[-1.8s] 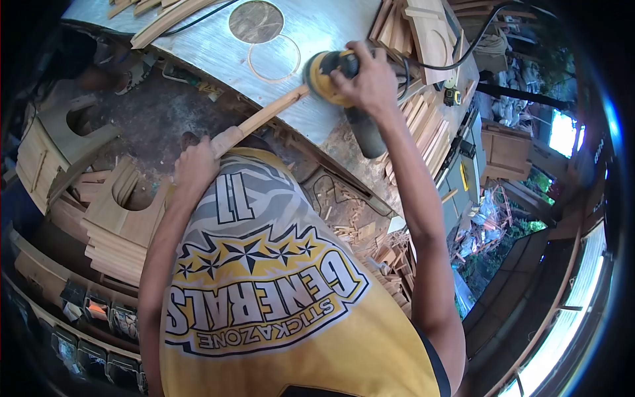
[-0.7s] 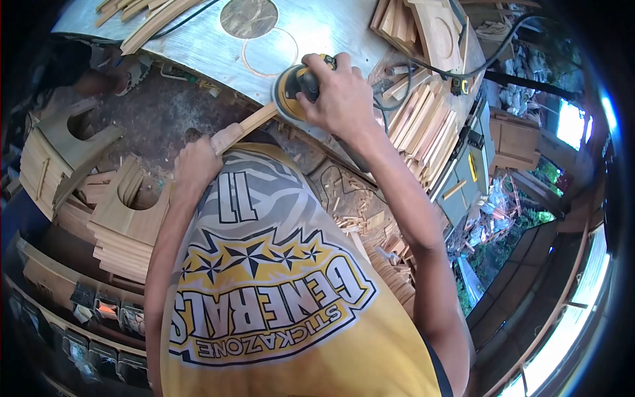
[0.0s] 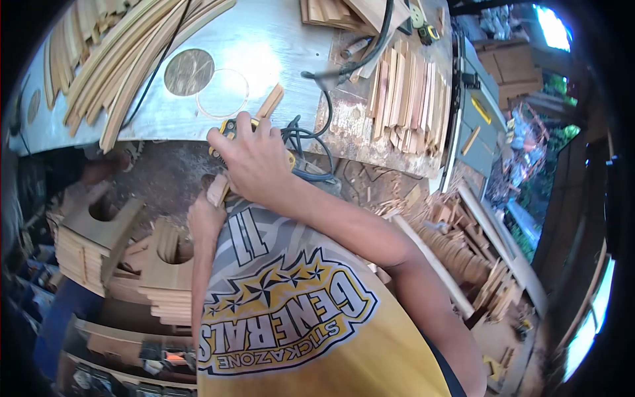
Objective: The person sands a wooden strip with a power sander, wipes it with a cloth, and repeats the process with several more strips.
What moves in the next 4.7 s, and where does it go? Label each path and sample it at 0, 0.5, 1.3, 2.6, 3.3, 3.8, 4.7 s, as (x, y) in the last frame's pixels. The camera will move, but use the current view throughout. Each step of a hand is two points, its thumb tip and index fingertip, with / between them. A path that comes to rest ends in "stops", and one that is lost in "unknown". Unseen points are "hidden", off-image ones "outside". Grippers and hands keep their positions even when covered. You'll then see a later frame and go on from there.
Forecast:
yellow and black orbital sander: (241, 144) (268, 119) (270, 54) (257, 65) (267, 60) (273, 62) (273, 62)
wooden strip: (246, 141) (237, 146) (122, 90) (120, 42) stops
wooden strip: hidden hidden hidden hidden hidden (152, 42) (169, 62)
small beige cloth: (217, 190) (217, 183) (93, 188) hidden outside (143, 118) (162, 184)
left hand: (218, 200)/(210, 193) (219, 195)/(208, 191) (104, 175)/(90, 178) unknown
right hand: (233, 159)/(218, 134) (271, 126)/(265, 105) (268, 61)/(269, 31) (230, 54)/(249, 20) (247, 49)/(268, 16) (159, 35)/(160, 43) (161, 56)/(127, 92)

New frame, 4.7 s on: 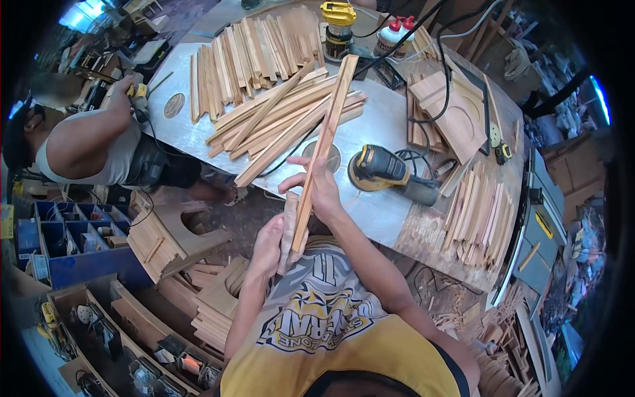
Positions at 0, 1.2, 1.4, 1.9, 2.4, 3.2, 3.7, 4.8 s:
yellow and black orbital sander: (380, 169) (374, 172) (372, 174) (378, 174) (378, 174) (378, 174) (378, 174) (366, 173)
wooden strip: (321, 154) (335, 177) (327, 182) (309, 170) (306, 179) (230, 198) (270, 192) (320, 195)
small beige cloth: (289, 230) (309, 231) (315, 236) (295, 226) (300, 231) (256, 257) (281, 260) (309, 240)
left hand: (280, 216)/(298, 215) (325, 229)/(319, 216) (330, 235)/(323, 237) (286, 221)/(300, 232) (301, 235)/(303, 236) (261, 255)/(253, 247) (285, 258)/(282, 250) (314, 245)/(304, 245)
right hand: (323, 152)/(287, 159) (366, 175)/(361, 147) (367, 181)/(362, 151) (341, 347)/(312, 347) (330, 343)/(321, 353) (345, 224)/(327, 292) (370, 224)/(325, 248) (363, 175)/(360, 146)

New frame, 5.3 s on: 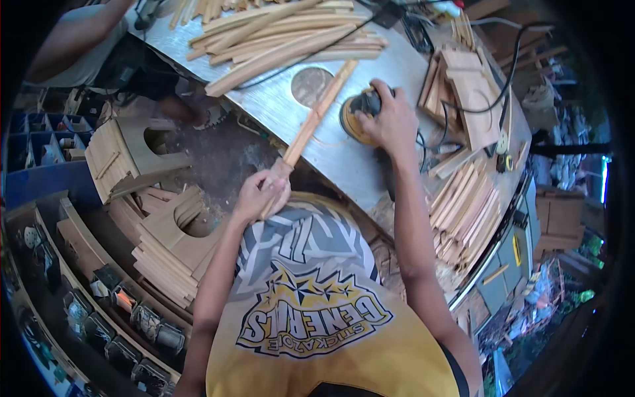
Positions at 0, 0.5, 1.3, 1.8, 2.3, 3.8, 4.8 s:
yellow and black orbital sander: (368, 115) (349, 117) (339, 144) (367, 139) (372, 139) (338, 148) (329, 164)
wooden strip: (307, 133) (319, 158) (327, 157) (336, 158) (333, 170) (319, 165) (329, 167)
small beige cloth: (279, 175) (290, 183) (296, 176) (298, 181) (290, 192) (286, 184) (303, 178)
left hand: (283, 180)/(279, 177) (294, 192)/(279, 189) (288, 187)/(281, 181) (291, 189)/(283, 184) (281, 197)/(274, 192) (279, 193)/(272, 185) (291, 189)/(286, 181)
right hand: (363, 114)/(375, 84) (344, 108)/(353, 76) (341, 155)/(336, 124) (366, 144)/(366, 118) (371, 143)/(376, 114) (337, 159)/(334, 130) (333, 178)/(324, 151)

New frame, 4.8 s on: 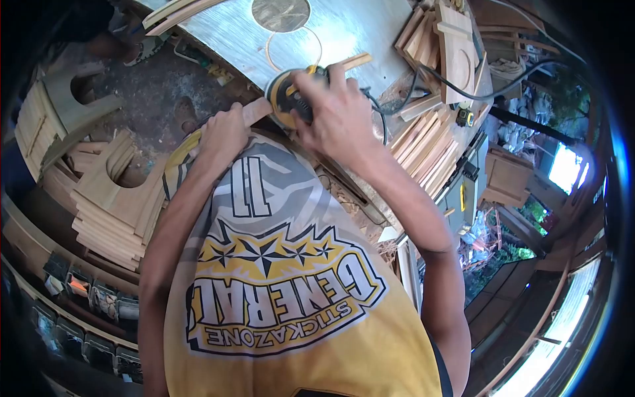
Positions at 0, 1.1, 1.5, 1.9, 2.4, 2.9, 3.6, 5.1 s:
yellow and black orbital sander: (301, 98) (399, 78) (344, 83) (354, 76) (375, 59) (353, 72) (367, 71) (376, 78)
wooden strip: (288, 98) (290, 104) (280, 107) (277, 103) (276, 102) (273, 106) (278, 103) (281, 98)
small beige cloth: (256, 111) (227, 138) (236, 131) (232, 133) (224, 140) (226, 138) (230, 136) (235, 134)
left hand: (242, 124)/(236, 115) (215, 149)/(210, 137) (224, 141)/(216, 132) (222, 144)/(213, 135) (214, 149)/(206, 140) (216, 149)/(206, 139) (219, 147)/(212, 138) (235, 142)/(221, 129)
right hand: (303, 115)/(297, 82) (393, 71)/(411, 46) (337, 90)/(349, 58) (350, 72)/(366, 42) (372, 54)/(388, 27) (353, 67)/(365, 38) (360, 66)/(373, 35) (355, 87)/(376, 70)

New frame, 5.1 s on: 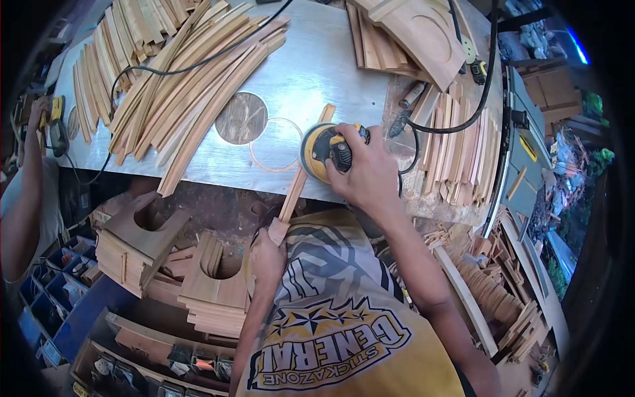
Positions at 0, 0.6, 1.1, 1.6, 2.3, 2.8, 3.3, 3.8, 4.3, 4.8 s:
yellow and black orbital sander: (335, 153) (335, 139) (340, 168) (272, 193) (330, 129) (364, 169) (364, 169) (364, 169) (318, 168) (252, 179)
wooden strip: (299, 182) (300, 178) (299, 161) (292, 166) (246, 196) (200, 204) (120, 200) (189, 176) (250, 179) (277, 181)
small beige cloth: (278, 231) (279, 229) (281, 210) (273, 195) (213, 235) (162, 251) (178, 216) (208, 195) (250, 202) (275, 199)
left hand: (281, 238)/(266, 233) (281, 237)/(267, 233) (282, 222)/(269, 216) (270, 211)/(260, 203) (208, 245)/(199, 243) (163, 259)/(145, 255) (149, 245)/(157, 205) (216, 193)/(224, 187) (253, 204)/(253, 206) (278, 210)/(271, 210)
right hand: (333, 160)/(340, 130) (340, 141)/(348, 109) (341, 169)/(345, 136) (290, 186)/(272, 161) (326, 125)/(328, 86) (243, 175)/(231, 135) (214, 190)/(199, 173) (311, 206)/(289, 178) (339, 162)/(315, 133) (287, 154)/(264, 123)

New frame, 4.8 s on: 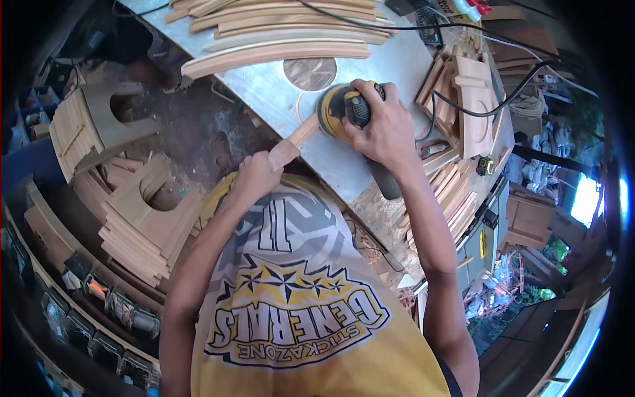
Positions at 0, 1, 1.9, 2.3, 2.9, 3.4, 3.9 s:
yellow and black orbital sander: (352, 111) (337, 107) (347, 112) (327, 126) (399, 119) (407, 108) (413, 134)
wooden strip: (296, 140) (294, 145) (301, 135) (304, 138) (271, 137) (223, 122) (287, 129)
small beige cloth: (283, 154) (280, 159) (284, 152) (291, 149) (245, 161) (196, 206) (270, 166)
left hand: (280, 164)/(270, 161) (271, 169)/(264, 167) (275, 163)/(268, 160) (284, 163)/(276, 156) (244, 172)/(238, 166) (211, 188)/(198, 195) (278, 171)/(267, 169)
right hand: (351, 119)/(357, 83) (346, 124)/(354, 97) (354, 125)/(365, 99) (335, 136)/(338, 109) (374, 116)/(385, 89) (367, 101)/(382, 74) (377, 133)/(387, 101)

